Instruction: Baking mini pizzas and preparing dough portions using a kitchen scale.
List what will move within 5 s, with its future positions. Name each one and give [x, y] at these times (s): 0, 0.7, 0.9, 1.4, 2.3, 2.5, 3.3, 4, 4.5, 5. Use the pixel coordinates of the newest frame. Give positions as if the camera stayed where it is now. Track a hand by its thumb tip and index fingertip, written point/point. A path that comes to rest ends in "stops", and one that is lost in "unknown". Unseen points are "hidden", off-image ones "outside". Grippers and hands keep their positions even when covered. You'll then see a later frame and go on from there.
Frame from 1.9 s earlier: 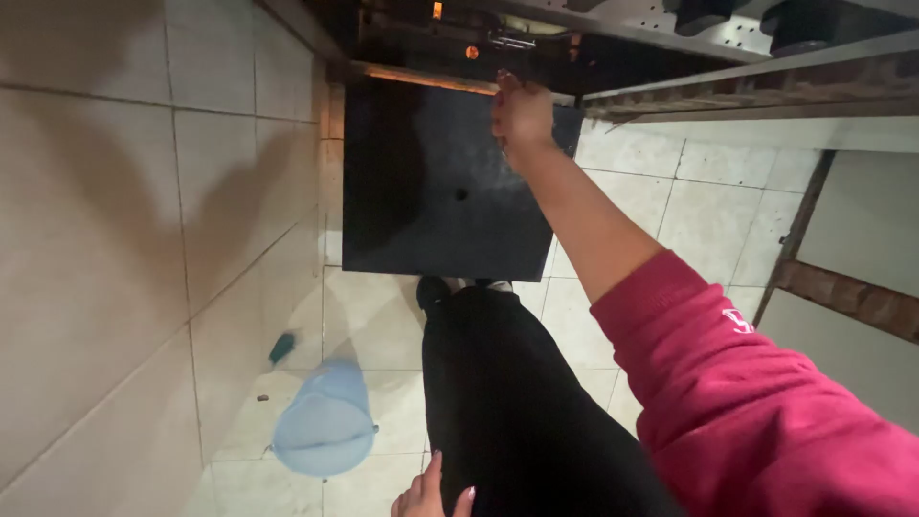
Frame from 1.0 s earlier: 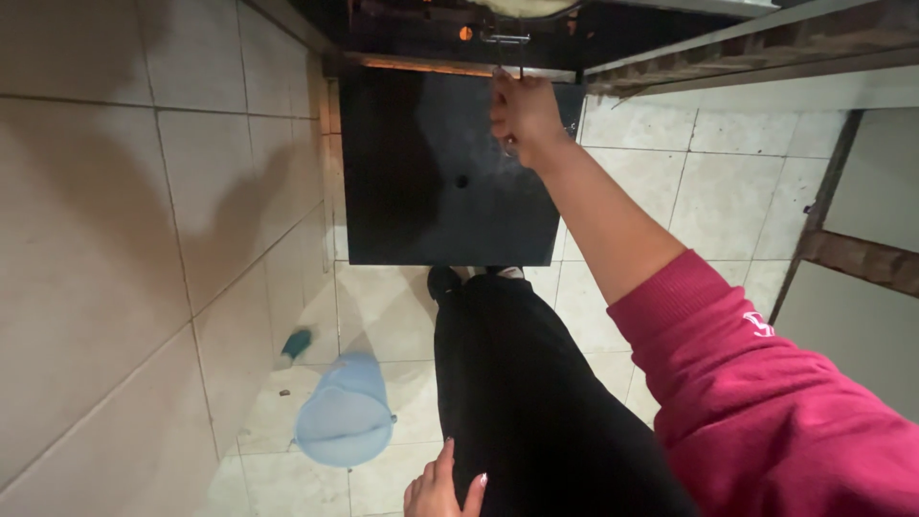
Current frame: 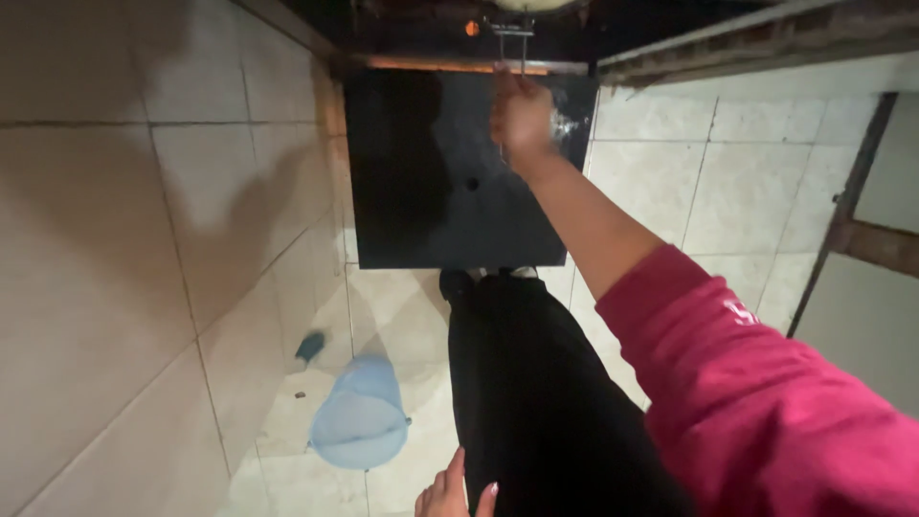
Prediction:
metal wire pan gripper: [513, 55] [604, 193] [606, 277] [578, 303] [509, 119] [523, 125] outside outside outside outside
black pan with large sauced pizza: [528, 4] [590, 20] [571, 116] [549, 169] [488, 71] hidden hidden hidden hidden hidden
left hand: [489, 490]/[454, 446] [503, 475]/[475, 422] [521, 460]/[493, 414] outside/[470, 471] [477, 505]/[453, 469] [478, 499]/[454, 458] [441, 347]/[422, 306] [482, 357]/[465, 311] [481, 363]/[462, 315] [489, 379]/[471, 329]
right hand: [500, 64]/[499, 88] [596, 222]/[602, 253] [609, 309]/[617, 334] [575, 327]/[583, 347] [502, 130]/[500, 142] [525, 147]/[527, 155] outside outside outside outside

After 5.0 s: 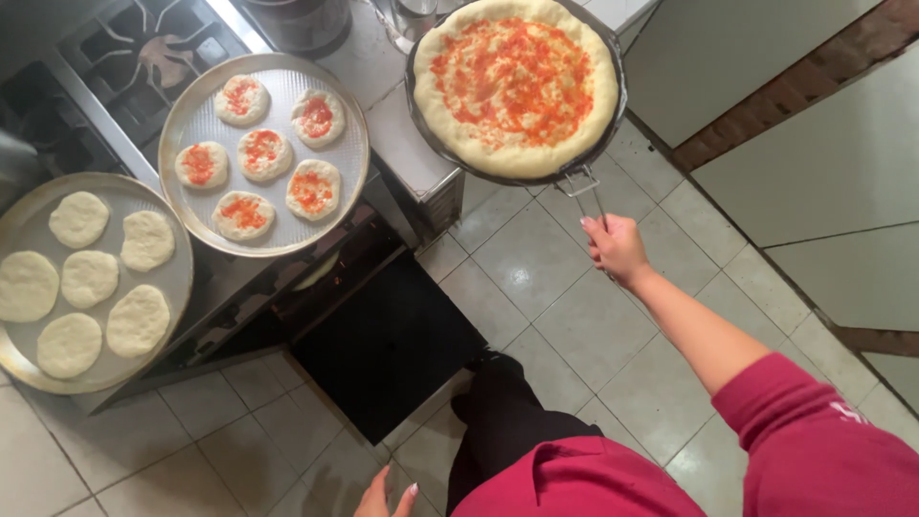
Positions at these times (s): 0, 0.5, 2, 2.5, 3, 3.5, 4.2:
metal wire pan gripper: [589, 203] [622, 303] [275, 323] [280, 358] [538, 424] [554, 433] [406, 381]
black pan with large sauced pizza: [515, 88] [485, 193] [217, 326] [363, 244] [363, 244] [363, 244] hidden
black oven door: [388, 345] [388, 345] [388, 345] [388, 345] [388, 345] [388, 345] [365, 366]
right hand: [585, 221]/[599, 239] [627, 331]/[646, 351] [281, 337]/[297, 346] [295, 371]/[308, 376] [537, 433]/[548, 441] [556, 443]/[567, 452] [406, 393]/[416, 411]

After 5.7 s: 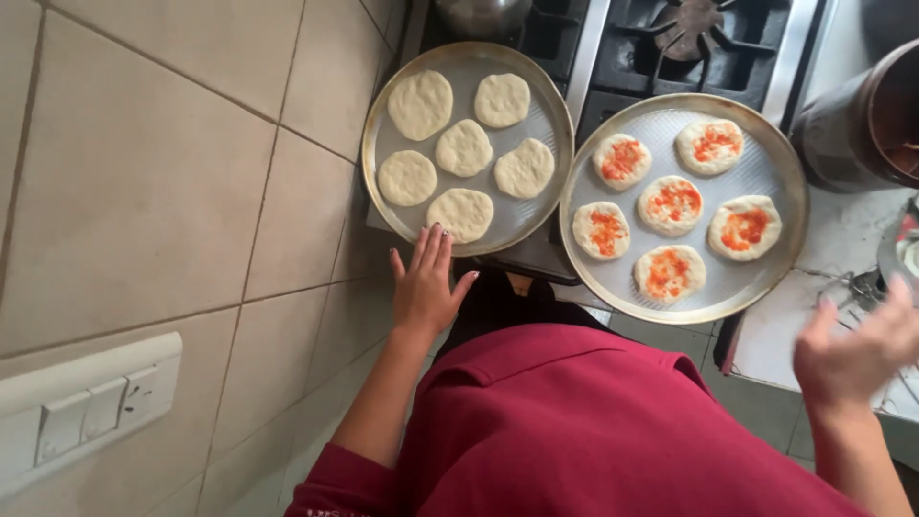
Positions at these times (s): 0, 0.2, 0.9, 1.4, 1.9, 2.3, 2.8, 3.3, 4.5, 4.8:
left hand: [472, 272]/[443, 231] [471, 272]/[447, 231] [468, 287]/[457, 239] [475, 272]/[454, 229] [467, 257]/[450, 210] [461, 256]/[447, 203] [462, 255]/[440, 200] [488, 240]/[463, 176] [490, 214]/[470, 160] [483, 204]/[463, 147]
right hand: [831, 308]/[885, 292] [569, 252]/[568, 214] [468, 286]/[462, 233] [455, 278]/[453, 221] [450, 270]/[451, 215] [449, 261]/[446, 202] [443, 269]/[443, 201] [460, 242]/[466, 177] [478, 225]/[480, 164] [464, 226]/[468, 160]

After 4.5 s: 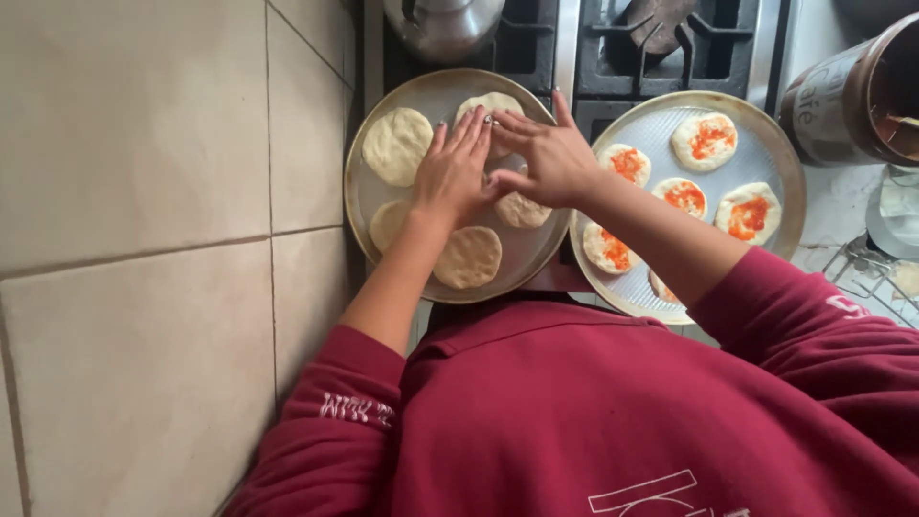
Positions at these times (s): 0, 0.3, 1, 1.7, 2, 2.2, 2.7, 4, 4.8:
left hand: [502, 177]/[483, 121] [495, 165]/[476, 105] [449, 200]/[425, 154] [399, 175]/[516, 184] [593, 297]/[650, 335] [651, 373]/[701, 442] outside outside outside
right hand: [493, 182]/[493, 124] [480, 182]/[482, 117] [455, 219]/[457, 166] [488, 329]/[504, 220] [573, 437]/[628, 366] [571, 502]/[646, 440] outside outside outside

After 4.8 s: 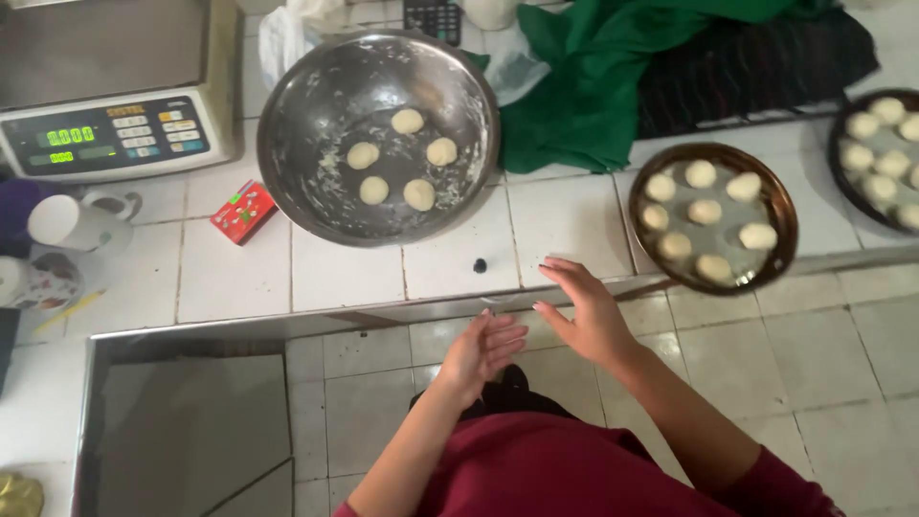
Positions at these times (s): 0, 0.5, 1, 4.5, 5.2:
dark striped cloth: [750, 69] [750, 69] [750, 69] hidden [803, 6]
left hand: [484, 314]/[515, 324] [352, 275]/[364, 266] [259, 250]/[302, 233] unknown
right hand: [538, 306]/[542, 267] [559, 187]/[542, 187] [573, 164]/[543, 180] unknown

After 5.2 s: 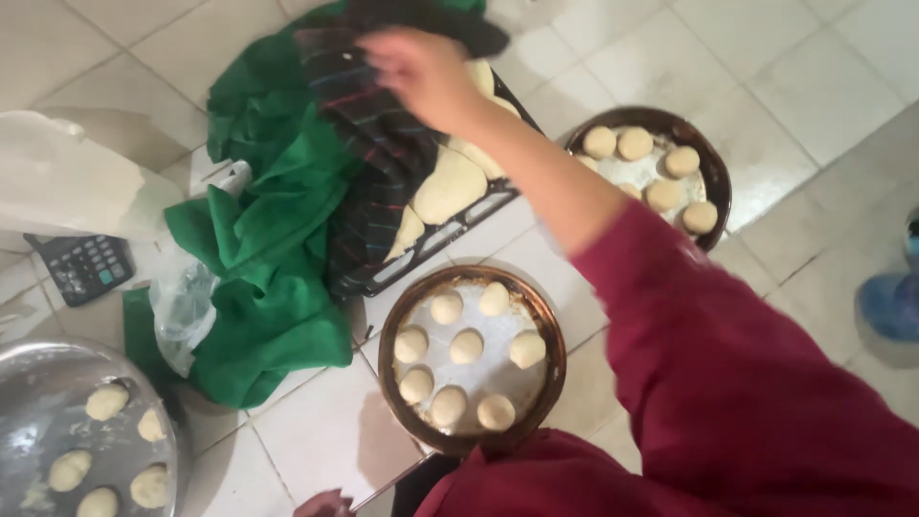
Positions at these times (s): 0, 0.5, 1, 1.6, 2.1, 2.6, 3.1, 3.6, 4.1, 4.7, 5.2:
small torn piece of dough: hidden hidden hidden [496, 155] [503, 140] [522, 148] [525, 154] [534, 150] [542, 150] [500, 214] [362, 357]
left hand: [345, 489]/[335, 485] [364, 493]/[356, 488] [369, 491]/[362, 486] [374, 475]/[366, 465] [495, 219]/[476, 183] [512, 171]/[514, 141] [529, 175]/[525, 141] [532, 163]/[527, 153] [523, 157]/[531, 145] [496, 254]/[475, 224] [364, 366]/[363, 351]
right hand: [388, 78]/[373, 51] [499, 172]/[499, 139] [503, 161]/[502, 140] [501, 148]/[500, 127] [512, 138]/[513, 123] [521, 150]/[524, 139] [525, 154]/[527, 141] [529, 153]/[530, 143] [539, 155]/[542, 142] [510, 229]/[506, 204] [485, 125]/[491, 131]

